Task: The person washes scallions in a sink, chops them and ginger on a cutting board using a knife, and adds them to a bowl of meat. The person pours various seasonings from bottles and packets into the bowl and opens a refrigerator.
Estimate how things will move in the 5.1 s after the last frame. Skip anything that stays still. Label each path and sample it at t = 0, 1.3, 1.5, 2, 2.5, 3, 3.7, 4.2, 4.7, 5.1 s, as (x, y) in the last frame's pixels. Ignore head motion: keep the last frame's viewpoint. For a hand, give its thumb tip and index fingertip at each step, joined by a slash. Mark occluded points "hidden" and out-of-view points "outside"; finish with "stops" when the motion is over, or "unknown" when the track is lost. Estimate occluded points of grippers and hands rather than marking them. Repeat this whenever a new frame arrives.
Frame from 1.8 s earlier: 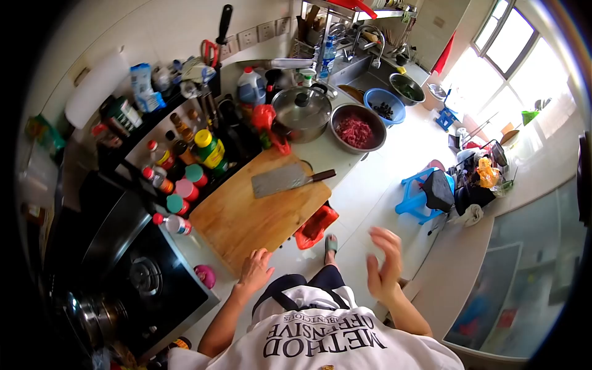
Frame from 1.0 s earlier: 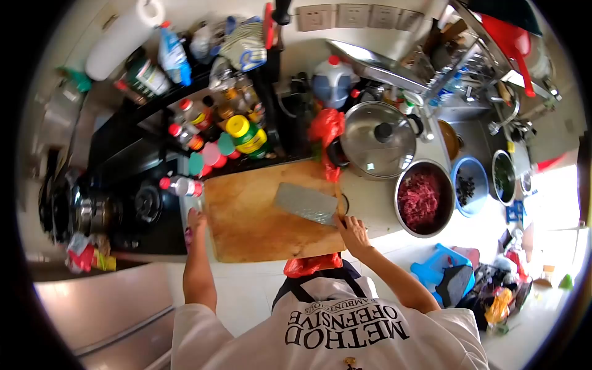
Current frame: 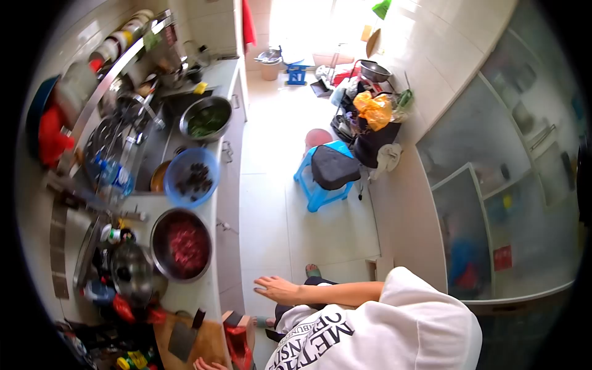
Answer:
green scallion stalk with leaves: (404, 100) (404, 100) (404, 100) (403, 100) (403, 108) (402, 112) (394, 73) (369, 81) (354, 188) (297, 303)
clear plastic bag: (396, 113) (403, 90) (410, 86) (402, 115) (400, 118) (398, 119) (394, 108) stops
bunch of leafy scallions: (405, 98) (405, 98) (405, 98) (403, 98) (405, 106) (411, 113) (403, 98) (403, 98) (403, 98) hidden
left hand: (215, 361)/(203, 355) (390, 116)/(393, 111) (411, 96)/(413, 93) (392, 119)/(390, 115) (394, 118)/(394, 117) (390, 112)/(390, 111) (390, 99)/(389, 97) (363, 86)/(361, 84) (327, 173)/(323, 174) (246, 315)/(249, 316)
right hand: (270, 295)/(256, 288) (406, 105)/(406, 100) (392, 117)/(391, 117) (395, 109)/(396, 110) (394, 117)/(395, 118) (389, 111)/(392, 117) (381, 61)/(383, 67) (377, 92)/(373, 83) (339, 178)/(343, 186) (289, 280)/(285, 278)

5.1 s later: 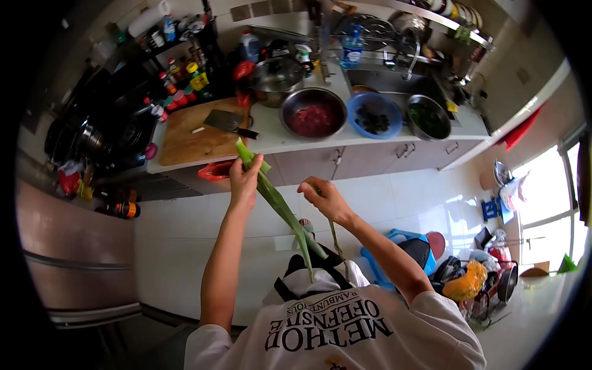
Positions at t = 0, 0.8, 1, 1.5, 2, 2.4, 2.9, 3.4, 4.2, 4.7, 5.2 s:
green scallion stalk with leaves: (274, 198) (211, 144) (193, 127) (161, 132) (160, 150) (183, 170) (191, 179) (170, 150) (204, 115) (297, 104) (368, 95)
left hand: (262, 154)/(260, 158) (191, 125)/(192, 131) (187, 122)/(187, 124) (170, 119)/(171, 125) (171, 143)/(171, 149) (201, 178)/(201, 179) (200, 174)/(204, 175) (173, 150)/(184, 148) (210, 128)/(214, 119) (286, 128)/(291, 122) (364, 105)/(369, 111)
right hand: (298, 191)/(299, 191) (234, 131)/(232, 135) (204, 144)/(207, 136) (168, 139)/(172, 139) (180, 131)/(180, 133) (174, 171)/(176, 167) (212, 174)/(211, 167) (221, 174)/(226, 176) (219, 123)/(224, 124) (314, 125)/(317, 123) (366, 115)/(361, 122)

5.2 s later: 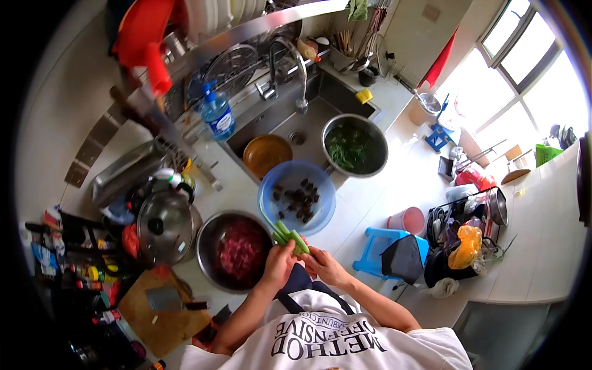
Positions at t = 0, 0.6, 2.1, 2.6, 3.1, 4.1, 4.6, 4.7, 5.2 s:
green scallion stalk with leaves: (290, 237) (334, 93) (291, 127) (321, 90) (346, 104) (288, 151) (171, 327) (164, 331) (156, 333)
left hand: (289, 238)/(299, 238) (275, 117)/(272, 106) (288, 127)/(296, 124) (270, 124)/(273, 124) (265, 103)/(255, 92) (273, 257)/(267, 246) (193, 349)/(187, 346) (188, 356)/(182, 351) (162, 332)/(150, 322)
right hand: (302, 254)/(300, 261) (340, 103)/(340, 111) (297, 131)/(301, 131) (330, 95)/(333, 100) (353, 107)/(353, 106) (295, 149)/(301, 154) (178, 323)/(179, 315) (175, 321)/(170, 310) (185, 314)/(173, 305)

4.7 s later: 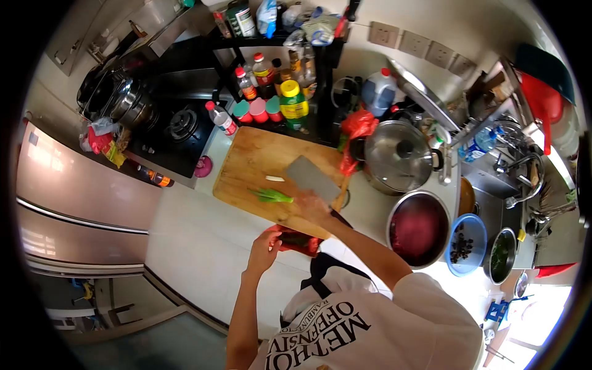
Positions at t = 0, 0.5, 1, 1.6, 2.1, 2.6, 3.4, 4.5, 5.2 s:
cleaver with dark handle: (315, 184) (316, 183) (288, 198) (298, 203) (301, 211) (299, 217) (300, 207) (304, 211) (285, 208)
green scallion stalk with leaves: (273, 196) (268, 190) (270, 188) (256, 176) (256, 176) (256, 176) (256, 176) (258, 185) (277, 179)
short white scallion piece: (275, 179) (275, 179) (275, 179) (276, 200) (298, 200) (299, 202) (305, 207) stops
left hand: (280, 242)/(280, 233) (269, 193)/(272, 176) (267, 198)/(277, 191) (273, 195)/(278, 197) (289, 203)/(296, 200) (291, 202)/(298, 200) (291, 202)/(297, 200) (259, 199)/(270, 196) (277, 196)/(283, 194)
right hand: (299, 205)/(305, 193) (324, 214)/(325, 198) (286, 228)/(292, 220) (295, 234)/(302, 224) (298, 244)/(304, 236) (292, 249)/(299, 243) (294, 235)/(298, 237) (296, 238)/(299, 241) (281, 242)/(287, 237)

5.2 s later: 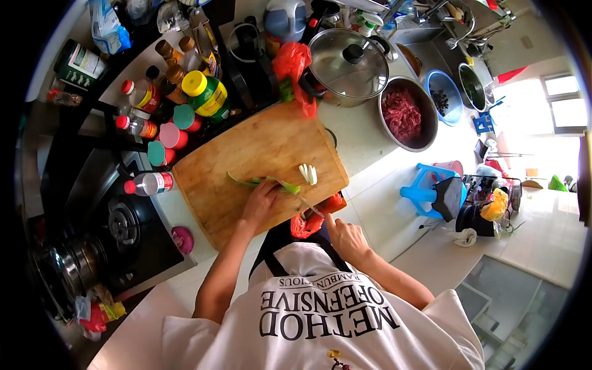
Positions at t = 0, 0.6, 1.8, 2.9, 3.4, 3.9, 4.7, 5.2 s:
cleaver with dark handle: (301, 198) (286, 190) (281, 192) (260, 186) (252, 189) (272, 183) (328, 176) (329, 153)
green scallion stalk with leaves: (271, 183) (270, 187) (271, 183) (274, 184) (269, 186) (269, 186) (289, 181) (321, 162)
short white scallion piece: (308, 174) (308, 174) (308, 174) (308, 174) (308, 174) (308, 174) (303, 174) (361, 143)
left hand: (277, 195)/(281, 187) (273, 197)/(278, 189) (269, 203)/(274, 195) (256, 197)/(256, 195) (229, 191)/(230, 188) (254, 197)/(255, 194) (302, 180)/(279, 163) (345, 153)/(328, 136)
right hand: (331, 228)/(330, 219) (317, 217)/(318, 211) (308, 217)/(311, 212) (283, 213)/(288, 208) (275, 219)/(277, 214) (287, 211)/(293, 209) (339, 202)/(340, 202) (349, 181)/(347, 181)

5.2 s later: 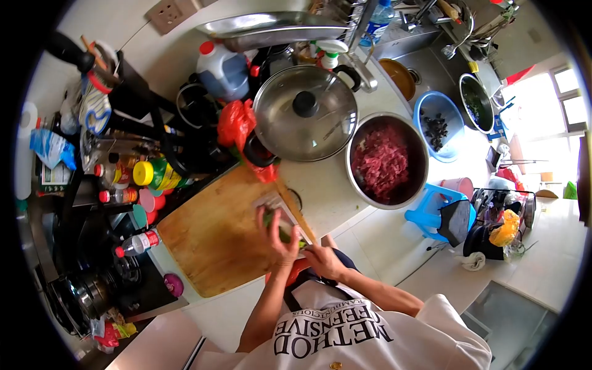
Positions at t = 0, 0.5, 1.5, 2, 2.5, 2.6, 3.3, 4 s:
cleaver with dark handle: (287, 222) (411, 178) (386, 205) (382, 202) (384, 193) (384, 193) (385, 200) (393, 182)
green scallion stalk with leaves: (281, 229) (370, 148) stops
short white scallion piece: (329, 203) (385, 168) stops
rectangular steel tray: (273, 30) (273, 30) (273, 30) (273, 32) (271, 35) (277, 32) (302, 28) (294, 42)
left hand: (299, 227)/(278, 211) (384, 154)/(385, 141) (301, 62)/(300, 58) (311, 61)/(303, 54) (308, 69)/(305, 58) (312, 69)/(310, 65) (320, 71)/(314, 61) (280, 120)/(284, 111)
right hand: (308, 251)/(307, 251) (435, 219)/(435, 205) (433, 220)/(430, 199) (432, 207)/(430, 188) (433, 196)/(431, 179) (433, 196)/(430, 179) (432, 209)/(430, 190) (420, 205)/(419, 190)

